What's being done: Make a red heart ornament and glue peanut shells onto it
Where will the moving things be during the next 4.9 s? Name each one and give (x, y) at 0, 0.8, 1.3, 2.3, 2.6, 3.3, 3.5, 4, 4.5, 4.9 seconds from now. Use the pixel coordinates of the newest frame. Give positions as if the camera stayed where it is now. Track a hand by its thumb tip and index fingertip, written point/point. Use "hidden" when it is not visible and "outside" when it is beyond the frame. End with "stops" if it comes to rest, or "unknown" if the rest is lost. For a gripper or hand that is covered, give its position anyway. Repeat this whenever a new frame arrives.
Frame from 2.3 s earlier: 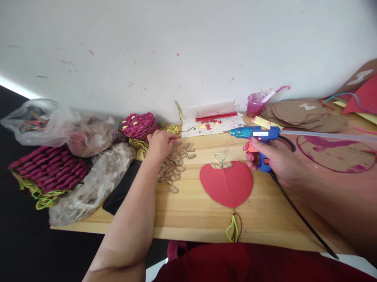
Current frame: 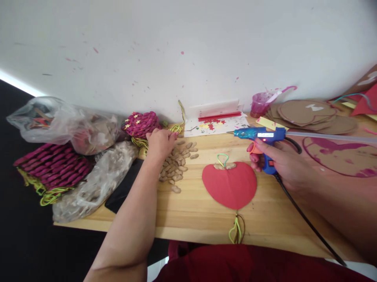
blue hot glue gun: (267, 136) (266, 135) (267, 136) (275, 142) (271, 145) stops
peanut shell: hidden hidden hidden (212, 139) (216, 144) stops
left hand: (176, 133)/(175, 141) (179, 142)/(181, 143) (179, 141)/(181, 142) (214, 141)/(207, 146) (218, 146)/(210, 150) stops
right hand: (252, 139)/(251, 150) (251, 138)/(251, 150) (252, 139)/(252, 151) (261, 149)/(251, 163) (256, 153)/(250, 166) (254, 156)/(252, 169) stops

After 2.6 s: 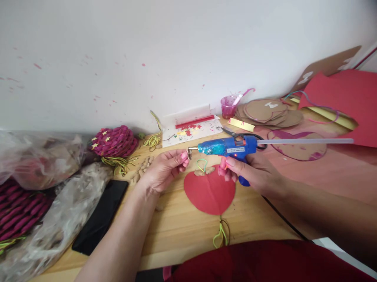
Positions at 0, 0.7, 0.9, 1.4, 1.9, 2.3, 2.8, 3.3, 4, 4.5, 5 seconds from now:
blue hot glue gun: (236, 148) (235, 149) (235, 149) (235, 149) (236, 149) (236, 149) (235, 148) (233, 154) stops
right hand: (224, 158)/(222, 170) (223, 160)/(225, 173) (223, 161)/(224, 172) (223, 159)/(227, 173) (223, 160)/(227, 172) (224, 160)/(227, 173) (223, 160)/(227, 173) (222, 165)/(226, 177) stops

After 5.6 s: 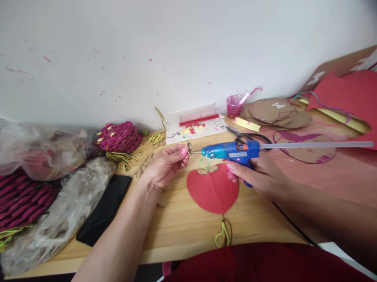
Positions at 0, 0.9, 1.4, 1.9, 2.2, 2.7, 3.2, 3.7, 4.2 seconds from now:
blue hot glue gun: (238, 152) (242, 137) (244, 135) (244, 135) (243, 136) (243, 135) (243, 135) (243, 135) (246, 133)
left hand: (191, 150)/(188, 153) (218, 166)/(222, 167) (224, 166)/(223, 168) (224, 167)/(224, 167) (225, 167)/(225, 168) (217, 166)/(224, 161) (220, 164)/(224, 166) (218, 164)/(223, 167) (220, 168)/(226, 164)
right hand: (226, 164)/(232, 176) (231, 139)/(232, 152) (233, 138)/(235, 148) (232, 138)/(234, 150) (232, 138)/(234, 150) (232, 138)/(233, 149) (231, 138)/(233, 149) (232, 138)/(232, 150) (235, 134)/(235, 144)

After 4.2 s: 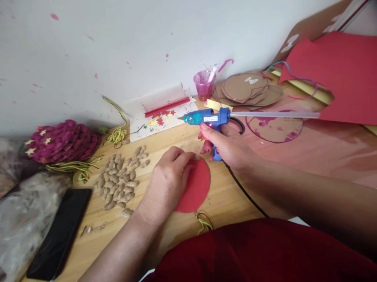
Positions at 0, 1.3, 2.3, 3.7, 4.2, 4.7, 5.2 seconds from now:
left hand: (190, 162)/(196, 157) (192, 162)/(197, 161) (194, 163)/(198, 160) (193, 163)/(196, 165) (191, 165)/(195, 164) (192, 163)/(196, 162) (190, 161)/(194, 160)
right hand: (199, 122)/(202, 134) (195, 129)/(199, 141) (194, 126)/(201, 138) stops

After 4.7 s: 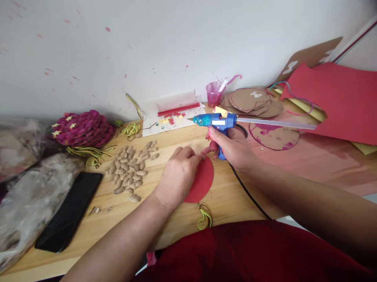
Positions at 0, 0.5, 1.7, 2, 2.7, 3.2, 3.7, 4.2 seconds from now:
blue hot glue gun: (220, 122) (219, 123) (221, 120) (220, 120) (214, 126) stops
left hand: (198, 160)/(201, 159) (196, 157)/(199, 158) (197, 163)/(201, 162) (193, 160)/(198, 149) (195, 156)/(200, 157) stops
right hand: (206, 125)/(208, 136) (205, 126)/(208, 137) (208, 122)/(211, 138) (208, 124)/(209, 139) (205, 133)/(207, 143) (204, 133)/(208, 143) (204, 134)/(209, 144) (204, 134)/(207, 141)

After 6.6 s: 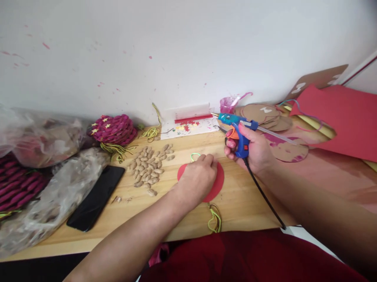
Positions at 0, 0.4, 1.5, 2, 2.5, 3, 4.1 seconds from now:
blue hot glue gun: (239, 124) (242, 122) (243, 125) (251, 122) (246, 124) (246, 125) (240, 127)
left hand: (209, 169)/(212, 168) (209, 168)/(212, 167) (214, 153)/(211, 157) (210, 145)/(208, 149) (197, 142)/(199, 144) (208, 160)/(214, 161) (204, 161)/(209, 163)

